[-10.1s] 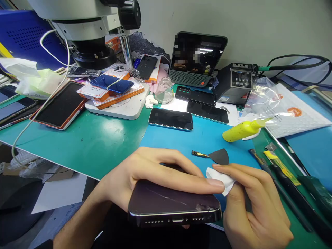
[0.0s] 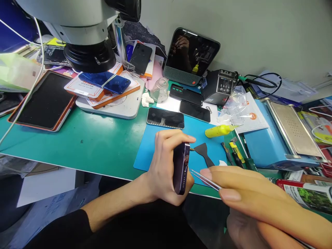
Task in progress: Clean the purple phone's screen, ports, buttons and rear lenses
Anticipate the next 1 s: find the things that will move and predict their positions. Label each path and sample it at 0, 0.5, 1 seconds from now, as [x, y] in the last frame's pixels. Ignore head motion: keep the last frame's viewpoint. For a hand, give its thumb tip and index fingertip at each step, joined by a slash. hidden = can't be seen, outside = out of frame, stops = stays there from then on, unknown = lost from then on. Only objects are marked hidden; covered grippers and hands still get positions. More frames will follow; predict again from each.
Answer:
purple phone: [181, 168] [185, 169] [191, 171]
left hand: [195, 171]/[197, 141] [204, 176]/[203, 143] [213, 183]/[207, 144]

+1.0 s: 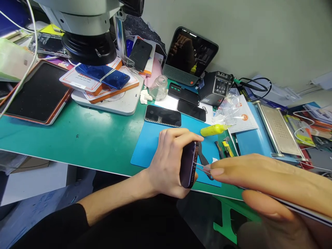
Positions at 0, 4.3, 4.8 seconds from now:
metal tweezers: [262, 196] hidden [297, 207]
left hand: [208, 175]/[204, 140] [204, 169]/[206, 142] [207, 175]/[211, 145]

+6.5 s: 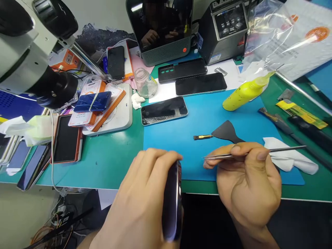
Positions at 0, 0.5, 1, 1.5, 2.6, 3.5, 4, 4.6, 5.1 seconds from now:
purple phone: [171, 201] [164, 169] stops
metal tweezers: [255, 152] [242, 157] [239, 156] [242, 159] [238, 158] [238, 159] [245, 165] [247, 167] [265, 191]
left hand: [161, 190]/[181, 160] [169, 168]/[178, 147] stops
right hand: [257, 144]/[229, 153] [233, 150]/[213, 159] [227, 152]/[206, 159] [228, 155]/[207, 161] [228, 153]/[207, 162] [226, 153]/[208, 159] [228, 158]/[208, 164] [226, 161]/[208, 166] [231, 177]/[214, 176]

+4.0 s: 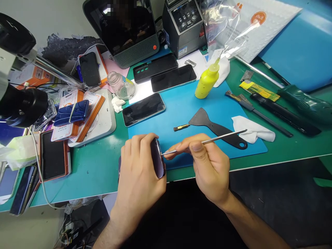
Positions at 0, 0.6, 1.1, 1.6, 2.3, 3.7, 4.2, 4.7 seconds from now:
metal tweezers: [204, 142] [206, 144] [217, 160] [218, 158] [207, 136] [213, 151] stops
left hand: [153, 161]/[158, 139] [152, 161]/[158, 139] [152, 160]/[159, 139] [153, 163]/[160, 140] [153, 165]/[162, 140] [154, 167]/[162, 142] [154, 169]/[161, 142] [155, 168]/[164, 145]
right hand: [192, 139]/[177, 148] [192, 143]/[176, 150] [195, 155]/[178, 157] [198, 154]/[182, 159] [205, 128]/[190, 143] [196, 152]/[181, 155] stops

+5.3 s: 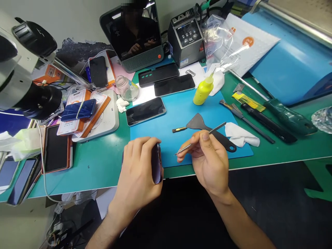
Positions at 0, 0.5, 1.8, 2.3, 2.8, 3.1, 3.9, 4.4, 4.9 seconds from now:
purple phone: [151, 163] [138, 196] [159, 192] [134, 141] [138, 146] [140, 147] [148, 148] stops
white cleaning cloth: [241, 136] [241, 136] [241, 136] [239, 134] [238, 132] [237, 130] [241, 136] [180, 144] [169, 146]
metal tweezers: [201, 139] [208, 137] hidden [236, 150] [239, 132] [240, 125] [239, 128] stops
left hand: [153, 163]/[160, 143] [135, 180]/[135, 153] [143, 186]/[142, 154] [117, 139]/[106, 126] [109, 147]/[122, 138] [112, 151]/[121, 142] [125, 147]/[128, 137] [114, 148]/[120, 142] [115, 150]/[124, 145]
right hand: [202, 129]/[190, 143] [205, 130]/[191, 135] unknown

